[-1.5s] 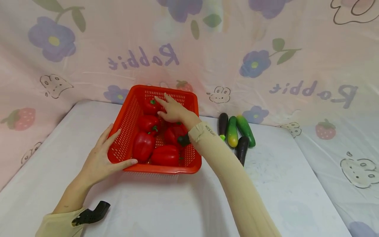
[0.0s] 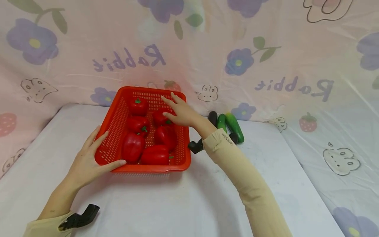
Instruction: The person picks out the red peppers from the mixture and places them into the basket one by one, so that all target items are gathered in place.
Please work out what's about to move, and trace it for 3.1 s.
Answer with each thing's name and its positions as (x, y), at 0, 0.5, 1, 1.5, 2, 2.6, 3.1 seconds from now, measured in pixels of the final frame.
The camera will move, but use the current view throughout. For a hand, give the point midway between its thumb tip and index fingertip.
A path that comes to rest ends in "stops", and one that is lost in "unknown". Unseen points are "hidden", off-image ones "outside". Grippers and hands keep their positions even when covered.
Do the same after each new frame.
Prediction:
left hand: (115, 145) (114, 145) (114, 145) (115, 145) (115, 144) (112, 138) (109, 131)
right hand: (163, 106) (169, 109) (175, 112) (181, 114) (186, 117) (192, 120) (197, 123)

